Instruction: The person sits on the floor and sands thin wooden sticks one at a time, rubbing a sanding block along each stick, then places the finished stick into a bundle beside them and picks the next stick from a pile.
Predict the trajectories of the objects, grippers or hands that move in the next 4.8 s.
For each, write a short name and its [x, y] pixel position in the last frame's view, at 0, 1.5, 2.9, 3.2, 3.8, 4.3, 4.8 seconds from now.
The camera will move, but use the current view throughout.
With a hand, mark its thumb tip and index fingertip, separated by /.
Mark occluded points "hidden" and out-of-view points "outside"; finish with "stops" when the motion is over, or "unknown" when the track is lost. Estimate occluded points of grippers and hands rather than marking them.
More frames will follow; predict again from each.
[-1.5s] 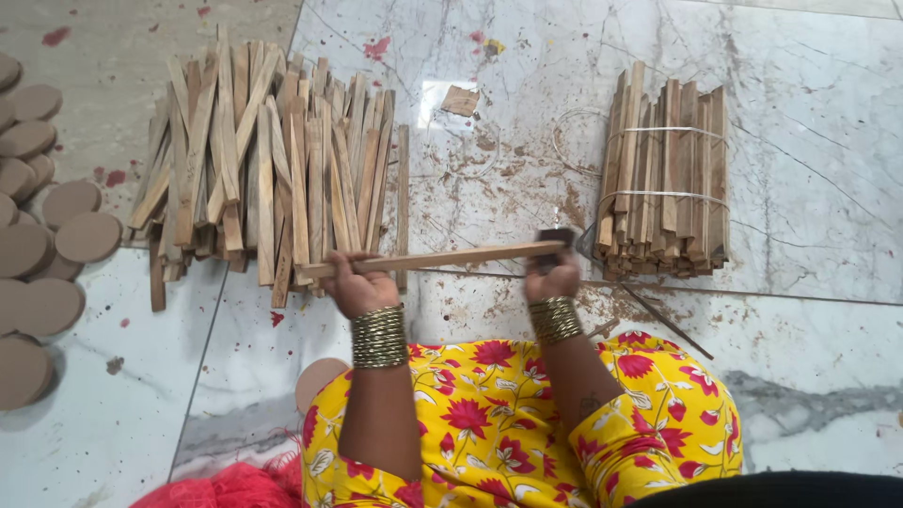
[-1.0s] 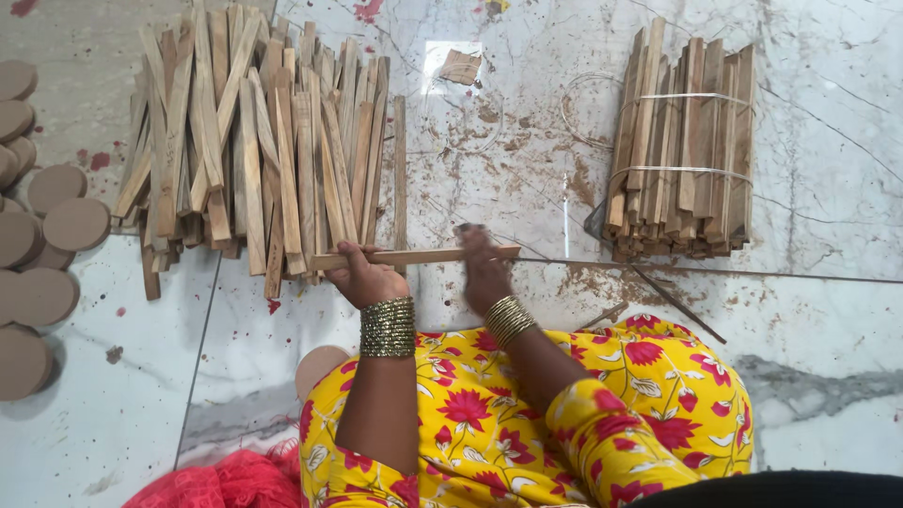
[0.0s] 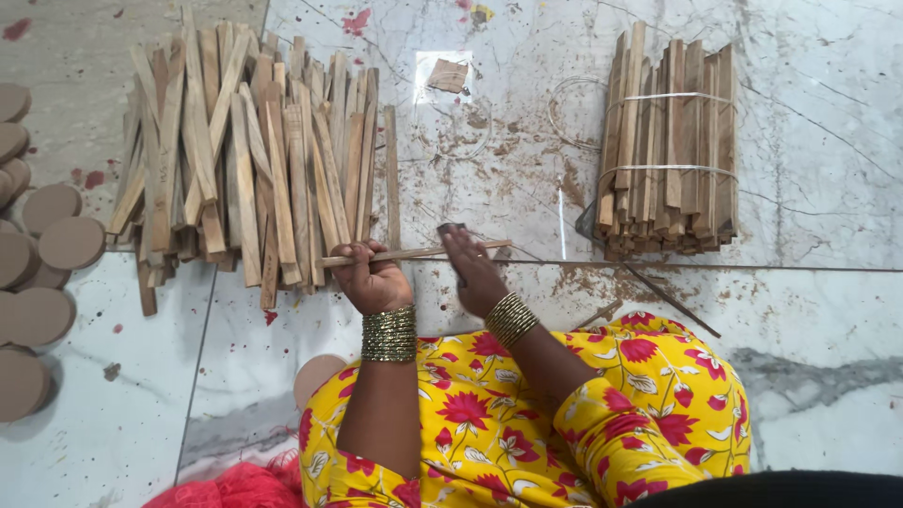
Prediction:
thin wooden stick: [413, 254] [431, 255] [221, 219] hidden hidden hidden hidden
dark brown sanding block: [456, 240] [455, 248] [415, 274] [545, 290] [633, 333] [646, 321] [682, 264]
left hand: [358, 248]/[345, 252] [352, 242]/[366, 254] [244, 250]/[237, 272] [298, 243]/[262, 256] [472, 345]/[425, 302] [558, 372]/[534, 328] [570, 313]/[556, 290]
right hand: [488, 266]/[465, 228] [478, 275]/[449, 240] [423, 269]/[416, 250] [556, 282]/[542, 262] [659, 335]/[633, 302] [673, 325]/[653, 301] [705, 251]/[700, 243]

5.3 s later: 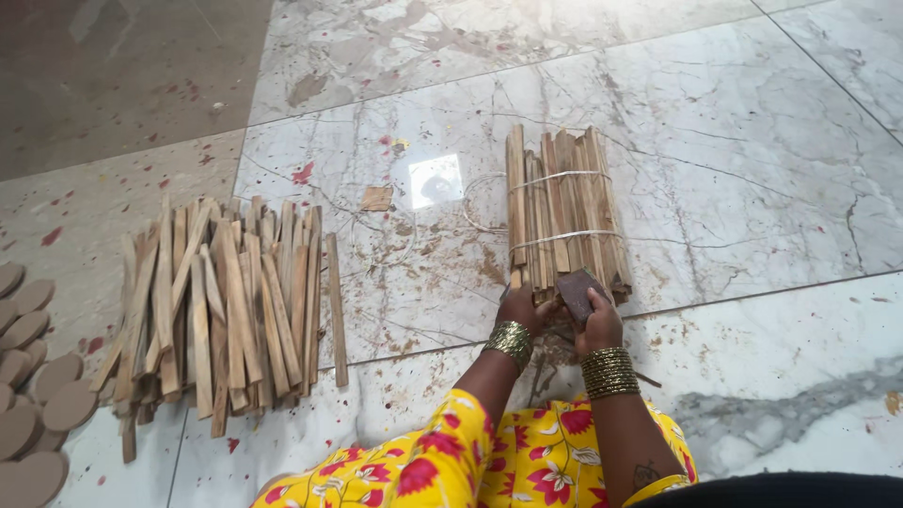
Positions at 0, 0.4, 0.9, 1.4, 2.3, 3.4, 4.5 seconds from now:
thin wooden stick: hidden [514, 215] [514, 225] [508, 308] [343, 363] [373, 368] [378, 374]
dark brown sanding block: [580, 294] [576, 294] [575, 296] [557, 300] [370, 391] [359, 378] [366, 355]
left hand: [555, 302]/[536, 292] [545, 279]/[536, 287] [554, 279]/[537, 294] [483, 369]/[495, 368] [339, 357]/[333, 361] [317, 357]/[336, 338] [309, 366]/[336, 331]
right hand: [592, 286]/[585, 280] [590, 289]/[581, 284] [587, 288]/[580, 282] [561, 292]/[555, 288] [381, 399]/[366, 371] [377, 384]/[367, 355] [400, 380]/[380, 348]

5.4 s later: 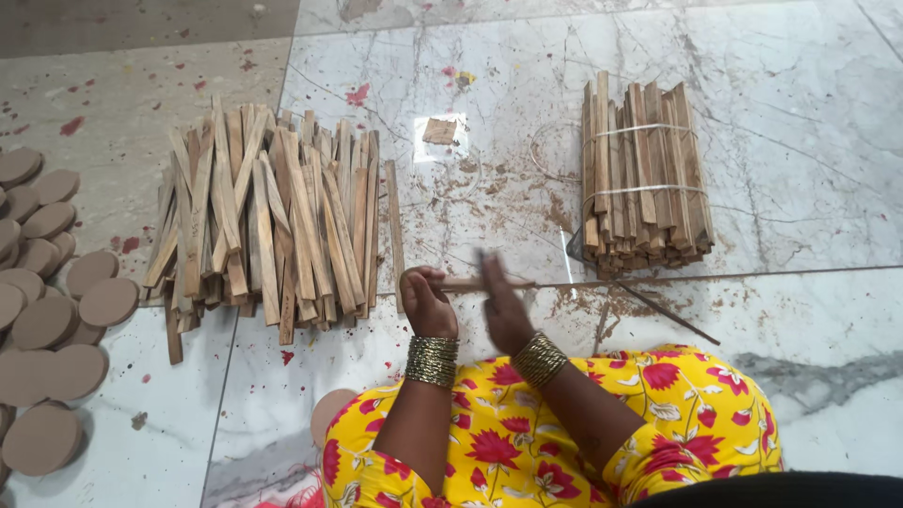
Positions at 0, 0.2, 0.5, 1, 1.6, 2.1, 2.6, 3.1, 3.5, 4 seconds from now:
thin wooden stick: [477, 284] [480, 284] [488, 283] [491, 279] [487, 269] [486, 269] [496, 269] [482, 269] stops
dark brown sanding block: [488, 270] [473, 275] [512, 274] [527, 276] [513, 266] [530, 272] [541, 272] [526, 265] [464, 263] [471, 260]
left hand: [419, 274]/[428, 272] [429, 277]/[424, 272] [444, 275]/[440, 262] [442, 270]/[444, 254] [459, 273]/[448, 241] [457, 271]/[445, 245] [466, 277]/[451, 250] [449, 265]/[440, 250] [446, 266]/[442, 259] [453, 269]/[448, 262]
right hand: [499, 298]/[492, 260] [504, 301]/[482, 268] [514, 298]/[501, 262] [520, 289]/[519, 264] [518, 293]/[500, 251] [519, 283]/[515, 267] [526, 273]/[517, 257] [519, 279]/[506, 251] [492, 290]/[477, 262] [497, 280]/[486, 256]

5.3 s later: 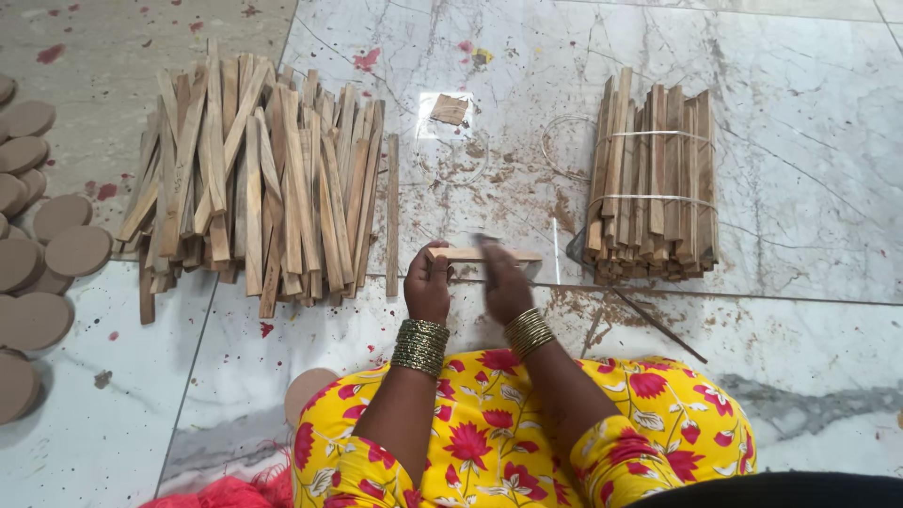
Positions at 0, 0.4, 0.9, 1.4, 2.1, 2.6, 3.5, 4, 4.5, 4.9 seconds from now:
thin wooden stick: [484, 254] [484, 257] [482, 256] [485, 261] [482, 259] [493, 260] [484, 263] [448, 277] [442, 274] [447, 267]
dark brown sanding block: [488, 251] [460, 249] [508, 247] [545, 260] [510, 260] [528, 269] [528, 258] [460, 272] [532, 268] [489, 276]
left hand: [440, 255]/[441, 242] [446, 257]/[443, 253] [442, 254]/[443, 252] [429, 251]/[435, 244] [455, 256]/[448, 246] [473, 263]/[460, 246] [398, 259]/[395, 259] [376, 258]/[382, 262] [374, 263]/[383, 273] [380, 272]/[385, 281]
right hand: [494, 264]/[488, 243] [481, 268]/[477, 245] [509, 271]/[500, 238] [516, 280]/[534, 246] [495, 272]/[503, 249] [513, 273]/[522, 250] [553, 262]/[550, 248] [473, 297]/[463, 267] [518, 284]/[526, 252] [484, 298]/[479, 265]

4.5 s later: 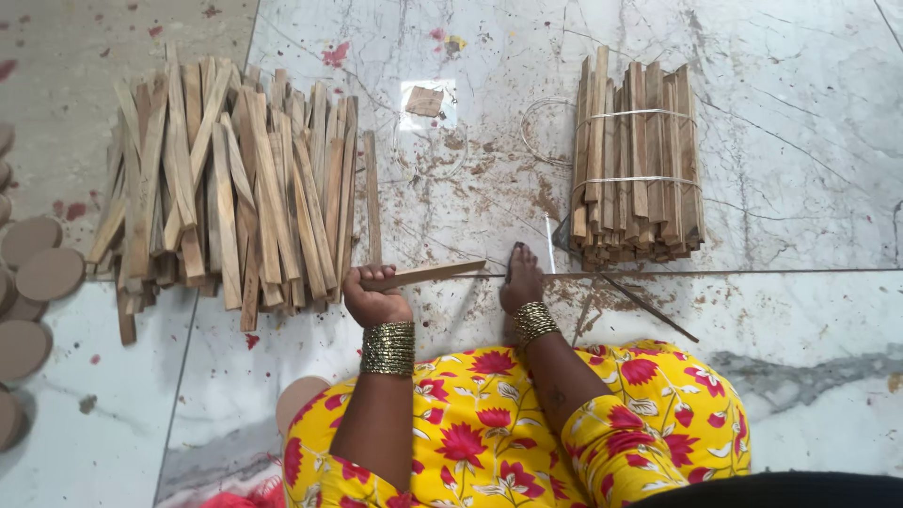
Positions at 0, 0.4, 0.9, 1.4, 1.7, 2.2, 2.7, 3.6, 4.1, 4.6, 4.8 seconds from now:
thin wooden stick: [425, 274] [429, 266] [433, 272] [433, 277] [436, 277] [444, 266] [432, 278] [423, 276] [431, 270] [432, 282] [434, 281]
dark brown sanding block: [518, 260] [475, 271] [460, 264] [496, 260] [502, 262] [460, 263] [493, 261] [489, 265] [457, 267] [477, 264] [484, 263]
left hand: [353, 268]/[364, 278] [361, 276]/[367, 285] [362, 278]/[368, 285] [363, 275]/[370, 282] [366, 274]/[374, 281] [385, 272]/[386, 269] [348, 276]/[370, 275] [342, 271]/[363, 276] [333, 276]/[372, 271] [333, 275]/[369, 283] [338, 275]/[368, 285]
right hand: [505, 277]/[511, 243] [471, 293]/[464, 260] [478, 280]/[462, 252] [491, 282]/[484, 246] [492, 279]/[487, 244] [483, 284]/[466, 252] [483, 282]/[483, 248] [476, 275]/[474, 245] [466, 279]/[462, 250] [481, 274]/[481, 246] [479, 282]/[477, 253]

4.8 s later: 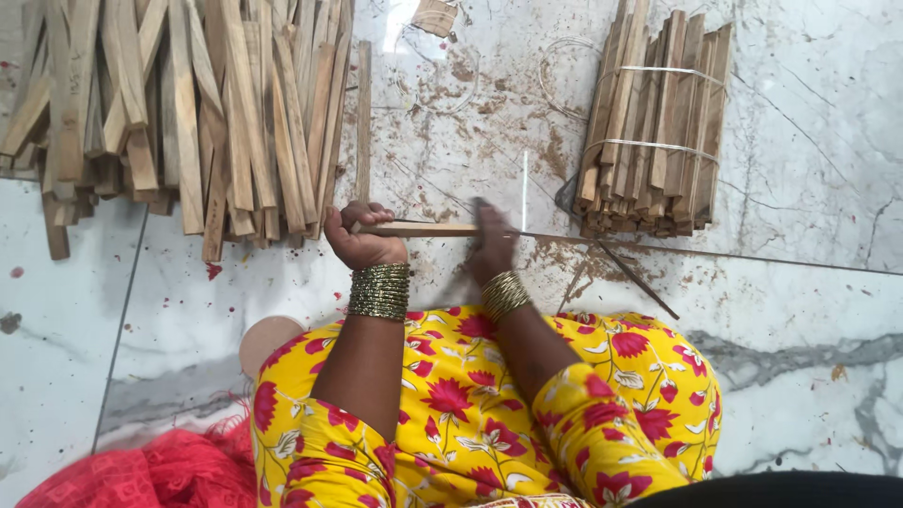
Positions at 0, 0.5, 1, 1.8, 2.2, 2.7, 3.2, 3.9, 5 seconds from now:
thin wooden stick: [435, 230] [428, 230] [427, 225] [420, 224] [426, 225] [434, 225] [423, 227] [485, 202] [236, 187]
dark brown sanding block: [484, 216] [472, 216] [490, 221] [418, 221] [491, 219] [507, 217] [422, 216] [498, 226] [276, 215]
left hand: [325, 210]/[360, 226] [331, 208]/[352, 223] [323, 195]/[331, 194] [339, 202]/[346, 199] [316, 200]/[335, 213] [293, 205]/[329, 215] [332, 203]/[346, 216] [377, 185]/[389, 206] [165, 212]/[157, 209]
right hand: [476, 236]/[478, 203] [466, 254]/[472, 211] [477, 251]/[484, 207] [443, 247]/[432, 218] [473, 251]/[491, 209] [487, 247]/[502, 207] [443, 245]/[430, 216] [484, 241]/[480, 201] [292, 220]/[293, 164]

